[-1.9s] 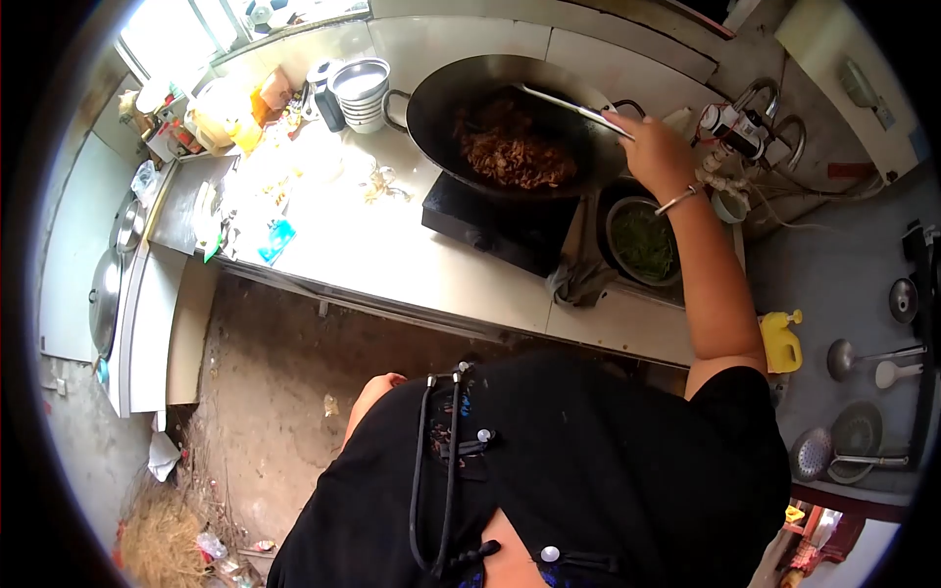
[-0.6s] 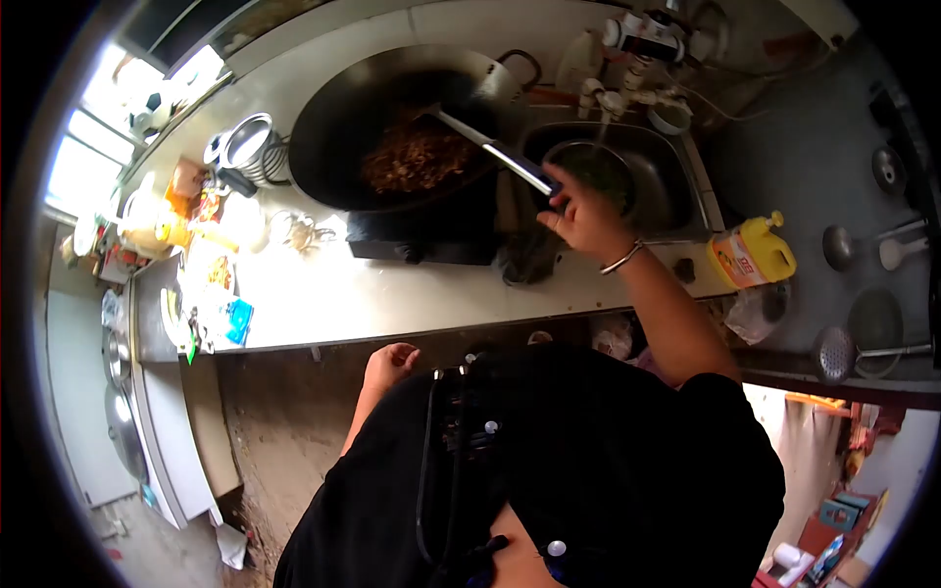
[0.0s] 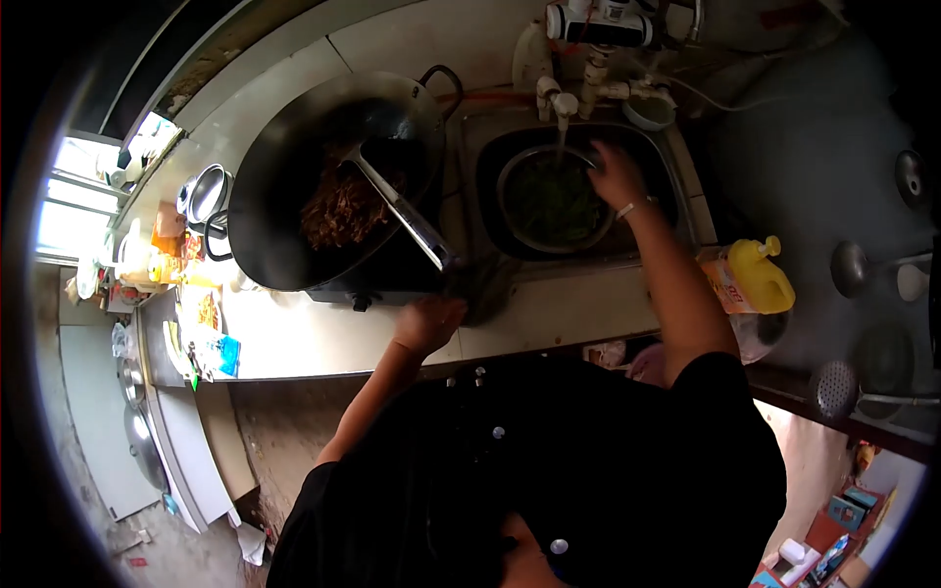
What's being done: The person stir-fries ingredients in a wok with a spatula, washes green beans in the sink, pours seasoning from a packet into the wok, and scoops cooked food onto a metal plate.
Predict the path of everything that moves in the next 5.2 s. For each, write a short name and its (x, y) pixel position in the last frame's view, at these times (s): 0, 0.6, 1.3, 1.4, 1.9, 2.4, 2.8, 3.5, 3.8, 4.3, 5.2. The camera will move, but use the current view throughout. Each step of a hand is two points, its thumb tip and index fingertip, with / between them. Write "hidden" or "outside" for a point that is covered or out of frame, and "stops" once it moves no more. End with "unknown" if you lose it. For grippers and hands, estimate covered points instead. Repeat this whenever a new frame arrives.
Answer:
green seasoning packet: (193, 375) (193, 375) (193, 375) (193, 375) (193, 375) (193, 375) (188, 366) (162, 411) (161, 421) (158, 421) (149, 410)
left hand: (461, 312)/(459, 305) (434, 324)/(433, 322) (369, 418)/(367, 413) (352, 437)/(352, 432) (331, 517)/(331, 513) (314, 512)/(315, 509) (253, 483)/(253, 481) (189, 440)/(200, 438) (158, 423)/(169, 414) (151, 419)/(155, 414) (151, 421)/(149, 411)
right hand: (591, 171)/(594, 141) (555, 104)/(561, 108) (546, 239)/(552, 239) (509, 284)/(516, 281) (312, 425)/(312, 416) (223, 410)/(224, 406) (196, 366)/(199, 357) (164, 403)/(164, 401) (165, 421)/(165, 420) (172, 407)/(169, 395) (145, 389)/(147, 382)

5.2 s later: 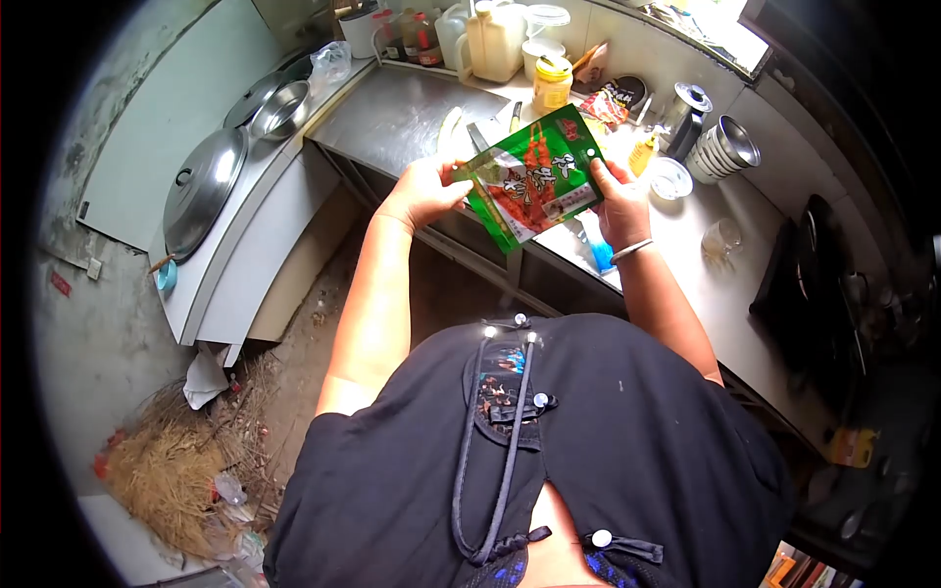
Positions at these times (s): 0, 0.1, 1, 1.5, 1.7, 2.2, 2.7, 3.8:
green seasoning packet: (531, 176) (532, 175) (566, 154) (579, 174) (577, 183) (599, 214) (579, 238) (598, 228)
left hand: (471, 183)/(476, 166) (467, 183)/(471, 161) (498, 110)/(503, 78) (513, 154)/(505, 150) (514, 160)/(504, 159) (566, 225)/(587, 202) (576, 242)/(586, 210) (593, 230)/(596, 199)
right hand: (597, 161)/(588, 156) (600, 163)/(591, 159) (616, 177)/(608, 163) (645, 189)/(627, 176) (647, 196)/(629, 180) (625, 207)/(608, 210) (600, 220)/(599, 214) (610, 209)/(607, 201)

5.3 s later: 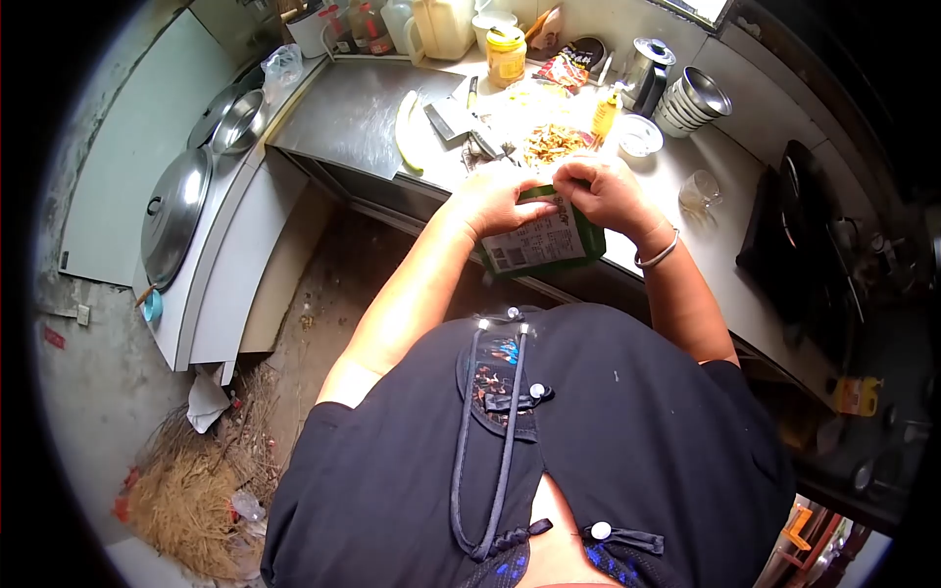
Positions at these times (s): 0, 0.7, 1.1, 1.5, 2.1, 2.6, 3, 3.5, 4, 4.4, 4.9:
green seasoning packet: (540, 232) (526, 210) (520, 185) (527, 166) (534, 149) (527, 147) (520, 149) (415, 227) (374, 363) (297, 356) (249, 293)
left hand: (546, 212)/(545, 187) (524, 193)/(513, 192) (519, 182)/(513, 181) (528, 174)/(518, 169) (531, 165)/(521, 166) (529, 156)/(525, 156) (523, 164)/(519, 155) (401, 242)/(388, 249) (364, 362)/(366, 370) (290, 362)/(293, 369) (244, 302)/(245, 304)
right hand: (562, 187)/(562, 187) (531, 179)/(533, 181) (520, 158)/(519, 156) (531, 148)/(529, 149) (526, 144)/(528, 140) (528, 137)/(525, 131) (519, 142)/(515, 138) (552, 205)/(546, 203) (463, 217)/(461, 215) (337, 232)/(337, 229) (263, 170)/(258, 162)

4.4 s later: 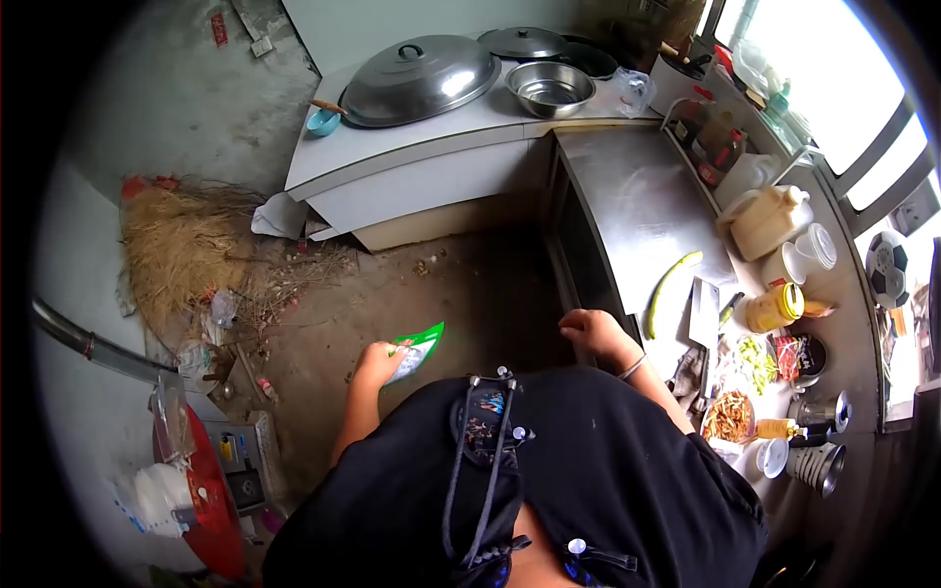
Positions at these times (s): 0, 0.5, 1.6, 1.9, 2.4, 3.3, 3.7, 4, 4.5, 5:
green seasoning packet: (415, 351) (427, 248) (522, 108) (514, 114) (511, 108) (591, 159) (716, 347) (721, 469) (751, 508) (753, 515)
shallow metal plate: (550, 96) (550, 96) (550, 96) (539, 92) (574, 61) (657, 351) (593, 536) (625, 536) (679, 560) (711, 551)
left hand: (406, 352)/(400, 354) (414, 250)/(413, 250) (510, 106)/(508, 106) (508, 107)/(505, 107) (504, 105)/(503, 104) (586, 152)/(587, 150) (727, 335)/(738, 337) (740, 466)/(743, 465) (770, 509)/(768, 504) (771, 515)/(770, 508)
right hand: (567, 333)/(565, 325) (552, 179)/(554, 163) (535, 113)/(532, 111) (529, 102)/(530, 100) (592, 55)/(588, 53) (650, 384)/(648, 381) (573, 537)/(576, 538) (600, 548)/(604, 550) (664, 569)/(668, 568) (687, 572)/(691, 569)

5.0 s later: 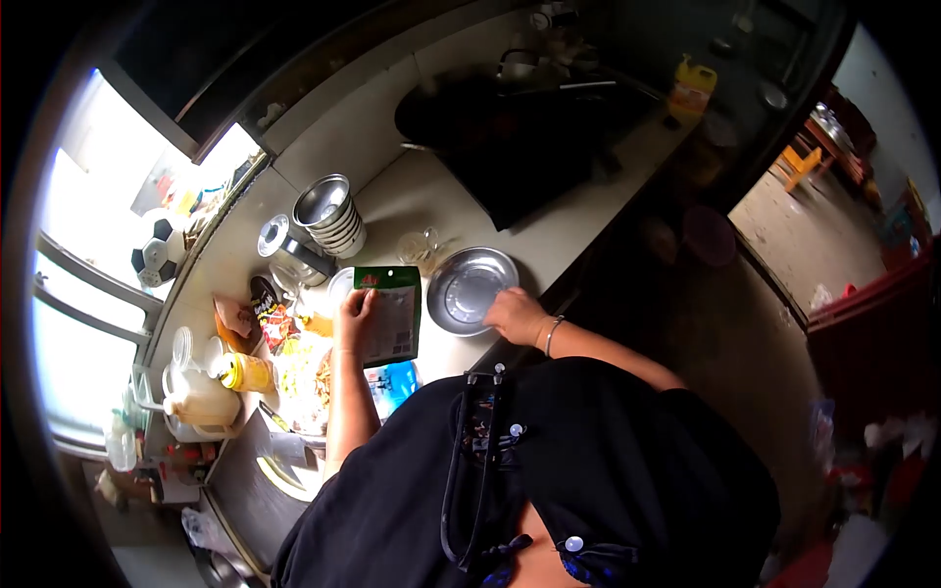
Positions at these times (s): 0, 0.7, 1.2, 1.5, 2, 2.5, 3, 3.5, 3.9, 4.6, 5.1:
metal spatula: (559, 87) (554, 86) (543, 79) (577, 76) (509, 82) (593, 75) (553, 55) (508, 74) (535, 73) (512, 66) (513, 89)
green seasoning packet: (387, 315) (399, 315) (377, 328) (382, 337) (420, 338) (446, 350) (468, 316) (479, 302) (475, 293) stops
left hand: (372, 292)/(371, 293) (383, 293)/(377, 300) (359, 308)/(357, 318) (362, 316)/(360, 326) (402, 317)/(392, 333) (427, 331)/(421, 344) (453, 299)/(444, 314) (466, 284)/(458, 297) (462, 277)/(455, 289) stops
right hand: (497, 326)/(491, 324) (604, 90)/(598, 74) (585, 73)/(570, 65) (619, 62)/(594, 56) (555, 83)/(534, 74) (632, 57)/(609, 51) (574, 48)/(573, 52) (557, 51)/(542, 53) (570, 46)/(557, 50) (561, 40)/(542, 39) (549, 63)/(534, 64)

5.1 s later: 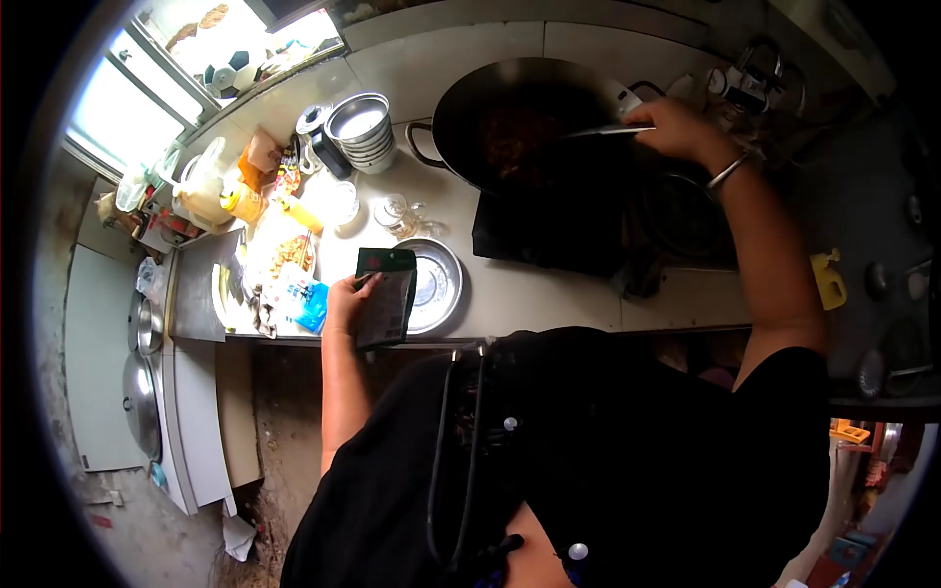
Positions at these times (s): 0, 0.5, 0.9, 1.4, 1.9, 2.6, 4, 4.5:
metal spatula: (595, 132) (636, 104) (580, 112) (608, 146) (654, 129) (605, 121) (654, 184) hidden
green seasoning packet: (385, 297) (387, 296) (388, 293) (388, 289) (387, 286) (390, 279) (457, 138) (532, 93)
left hand: (379, 276)/(374, 279) (381, 274)/(377, 277) (383, 273)/(378, 275) (381, 268)/(375, 272) (379, 263)/(373, 269) (383, 256)/(378, 260) (443, 96)/(433, 103) (491, 76)/(469, 63)
right hand: (645, 135)/(629, 122) (677, 111)/(663, 90) (648, 122)/(626, 98) (667, 150)/(653, 139) (716, 129)/(699, 108) (670, 141)/(650, 115) (549, 216)/(546, 169) (574, 112)/(569, 100)

